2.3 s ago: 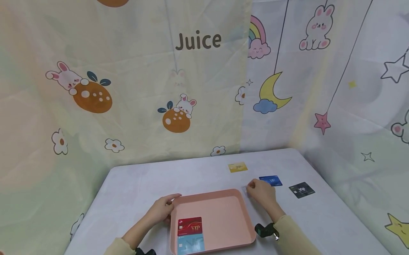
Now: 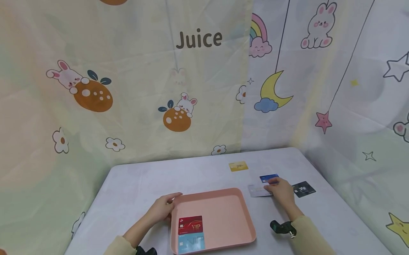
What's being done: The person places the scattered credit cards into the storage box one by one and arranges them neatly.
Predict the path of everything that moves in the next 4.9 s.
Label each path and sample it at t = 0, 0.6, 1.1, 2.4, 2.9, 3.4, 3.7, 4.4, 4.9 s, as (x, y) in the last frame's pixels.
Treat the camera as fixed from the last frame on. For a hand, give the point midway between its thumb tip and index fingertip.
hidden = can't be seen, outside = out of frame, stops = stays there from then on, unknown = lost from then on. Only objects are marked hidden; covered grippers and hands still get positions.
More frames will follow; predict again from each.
white credit card: (259, 190) (262, 190) (263, 189) (261, 189) (260, 188) (259, 187) (258, 185) (252, 184) (246, 184)
right hand: (270, 186) (275, 188) (277, 187) (276, 188) (275, 186) (273, 185) (271, 184) (266, 181) (260, 180)

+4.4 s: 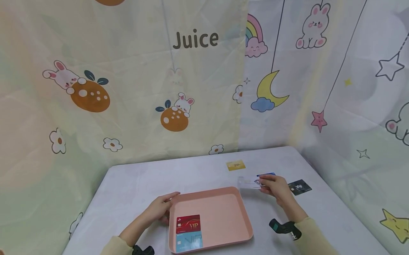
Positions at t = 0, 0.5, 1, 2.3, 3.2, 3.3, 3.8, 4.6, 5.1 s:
white credit card: (249, 183) (243, 183) (238, 184) (229, 192) (223, 196) (223, 196) (220, 199) (216, 204) (214, 205)
right hand: (263, 180) (257, 179) (252, 180) (241, 186) (235, 189) (235, 189) (232, 192) (227, 198) (225, 199)

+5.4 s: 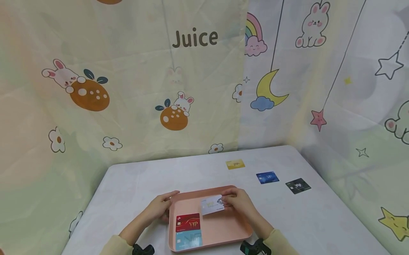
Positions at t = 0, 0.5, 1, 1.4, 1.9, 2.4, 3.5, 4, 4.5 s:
white credit card: (213, 205) (210, 206) (208, 207) (206, 207) (205, 207) (205, 205) (200, 206) (198, 206) (197, 206)
right hand: (223, 198) (221, 199) (219, 200) (217, 200) (215, 200) (215, 199) (212, 204) stops

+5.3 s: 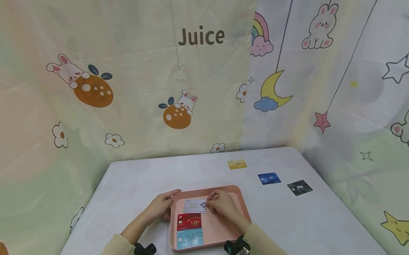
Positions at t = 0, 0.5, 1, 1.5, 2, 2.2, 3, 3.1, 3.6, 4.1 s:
right hand: (209, 204) (212, 203) (216, 202) (219, 198) (224, 194) (225, 193) (232, 190) (234, 190) (240, 190) (246, 189)

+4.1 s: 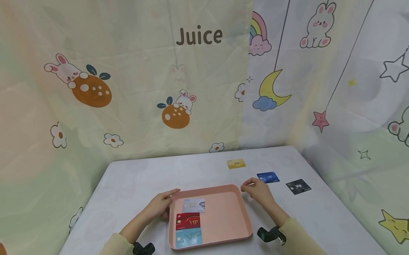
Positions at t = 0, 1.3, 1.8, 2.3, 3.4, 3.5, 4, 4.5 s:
right hand: (245, 188) (261, 189) (268, 189) (274, 190) (289, 190) (290, 189) (297, 187) (299, 188)

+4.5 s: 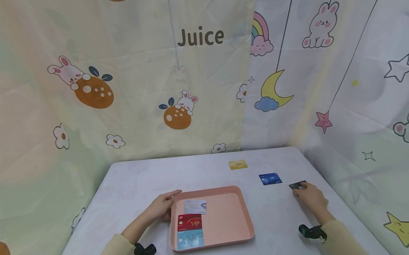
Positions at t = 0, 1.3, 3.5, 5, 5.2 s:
black VIP card: (298, 186) (301, 188) hidden (287, 194) (287, 194)

